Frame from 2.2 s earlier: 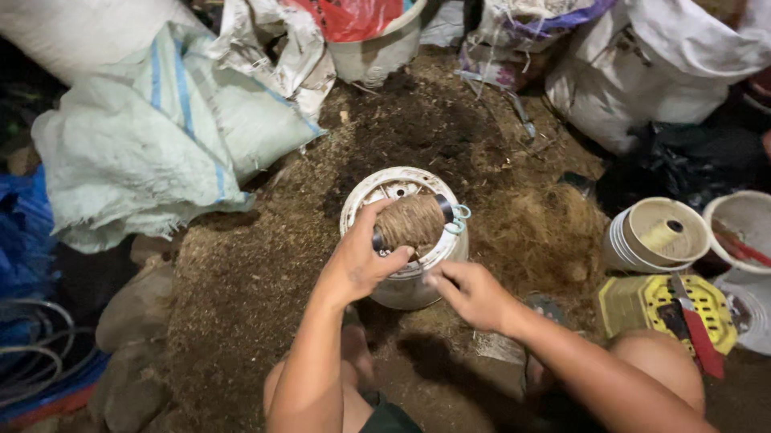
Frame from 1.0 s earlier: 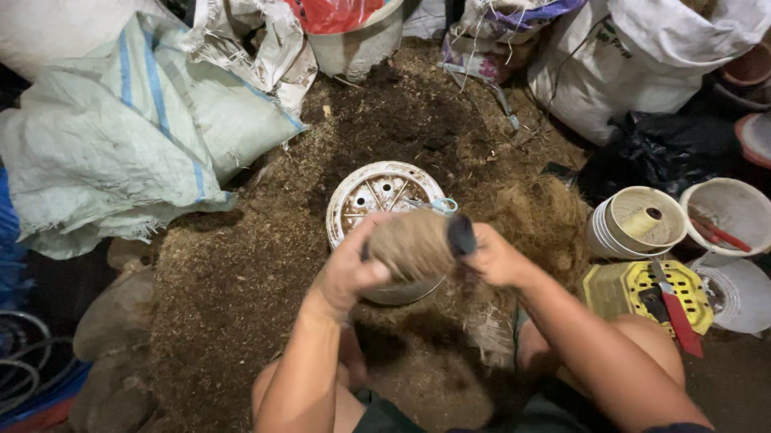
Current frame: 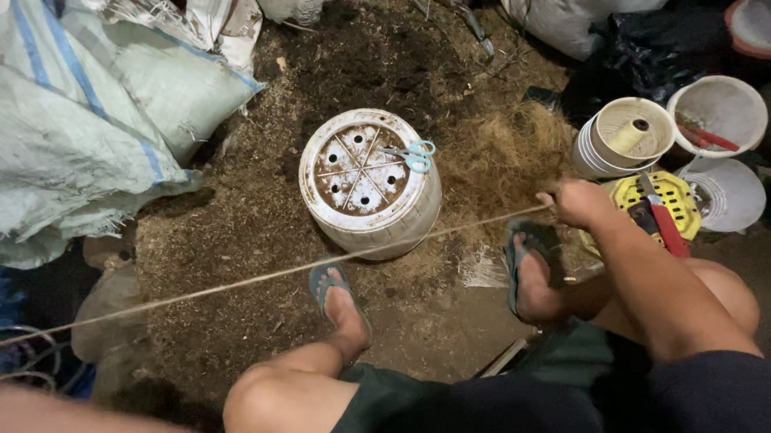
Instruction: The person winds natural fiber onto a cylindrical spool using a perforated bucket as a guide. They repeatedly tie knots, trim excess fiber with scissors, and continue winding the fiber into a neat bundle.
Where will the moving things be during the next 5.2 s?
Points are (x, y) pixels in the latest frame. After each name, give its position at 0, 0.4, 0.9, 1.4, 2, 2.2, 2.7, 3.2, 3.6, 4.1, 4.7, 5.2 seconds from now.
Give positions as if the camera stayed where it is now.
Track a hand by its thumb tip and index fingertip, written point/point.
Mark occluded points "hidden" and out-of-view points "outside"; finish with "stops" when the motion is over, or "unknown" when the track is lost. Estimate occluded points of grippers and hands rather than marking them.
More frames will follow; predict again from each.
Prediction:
spool of brown jute twine: hidden hidden outside (436, 217) (453, 169) (441, 176) (418, 181) (410, 182) (374, 173) (394, 184) (384, 178) (430, 216)
left hand: (102, 308)/(131, 290) (120, 251)/(142, 240) (119, 164)/(133, 155) (430, 230)/(411, 201) (422, 215)/(427, 209) (425, 216)/(422, 219) (407, 195)/(424, 205) (386, 191)/(422, 193) (361, 176)/(382, 177) (403, 194)/(398, 173) (375, 188)/(378, 164) (418, 231)/(424, 193)
right hand: (534, 195)/(540, 190) (516, 239)/(509, 215) (518, 244)/(513, 199) (457, 259)/(432, 174) (481, 167)/(457, 161) (456, 182)/(442, 162) (442, 207)/(444, 150) (438, 206)/(440, 165) (415, 237)/(404, 222) (448, 214)/(442, 208) (410, 243)/(405, 242) (447, 164)/(443, 167)

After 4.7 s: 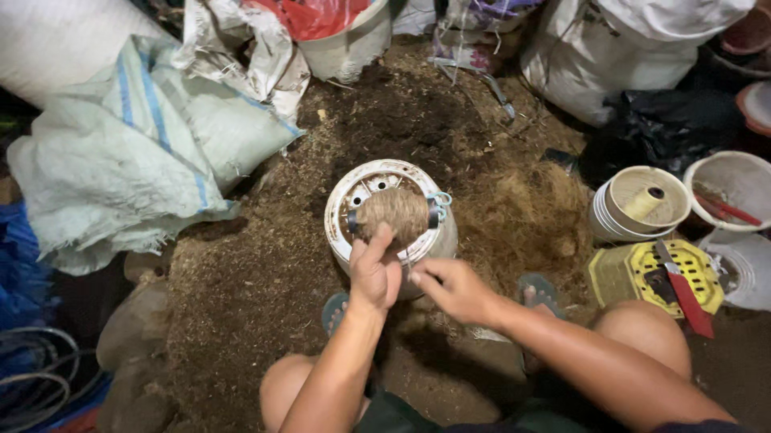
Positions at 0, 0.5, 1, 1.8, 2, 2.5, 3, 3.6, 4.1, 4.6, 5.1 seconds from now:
spool of brown jute twine: (394, 216) (433, 252) (368, 211) (270, 206) (141, 242) (65, 297) hidden hidden (294, 181) (345, 213) (378, 234)
left hand: (385, 225)/(389, 204) (422, 265)/(428, 231) (384, 228)/(349, 203) (227, 217)/(254, 187) (101, 273)/(129, 224) (23, 344)/(46, 288) outside outside (268, 188)/(292, 163) (350, 214)/(330, 198) (355, 236)/(370, 213)
right hand: (416, 278)/(411, 277) (451, 206)/(448, 209) (456, 278)/(452, 282) (425, 266)/(425, 269) (440, 276)/(439, 275) (499, 277)/(491, 266) (511, 254)/(520, 250) (511, 246)/(525, 226) (360, 255)/(350, 247) (415, 269)/(415, 262) (401, 248)/(389, 241)

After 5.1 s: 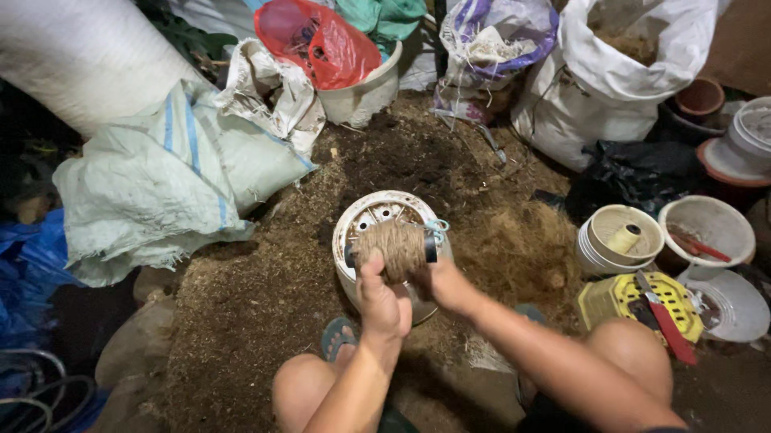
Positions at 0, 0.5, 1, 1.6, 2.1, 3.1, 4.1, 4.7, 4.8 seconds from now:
spool of brown jute twine: (392, 250) (416, 268) (396, 253) (427, 281) (435, 269) (387, 247) (362, 235) (421, 291) (429, 307)
left hand: (371, 250)/(385, 232) (420, 281)/(408, 245) (367, 249)/(388, 232) (414, 270)/(420, 260) (417, 264)/(415, 259) (419, 258)/(398, 239) (339, 227)/(347, 220) (439, 299)/(411, 262) (450, 326)/(429, 285)
right hand: (410, 269)/(399, 263) (453, 250)/(445, 245) (422, 274)/(418, 276) (454, 241)/(453, 244) (481, 243)/(478, 246) (428, 317)/(434, 312) (428, 304)/(422, 315) (516, 292)/(513, 285) (516, 283)/(516, 283)

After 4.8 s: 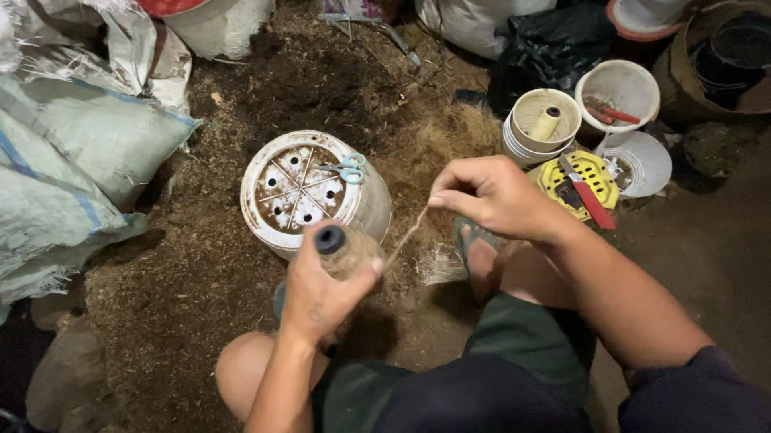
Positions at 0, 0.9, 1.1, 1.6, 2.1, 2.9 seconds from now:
spool of brown jute twine: (349, 254) (316, 270) (297, 262) (207, 193) (316, 206) (289, 205)
left hand: (376, 268)/(344, 230) (270, 260)/(297, 239) (261, 267)/(281, 238) (214, 178)/(173, 167) (322, 181)/(299, 191) (271, 174)/(235, 194)
right hand: (434, 201)/(435, 201) (341, 246)/(339, 249) (337, 269)/(326, 266) (391, 211)/(385, 196) (552, 253)/(554, 251) (564, 300)/(565, 303)

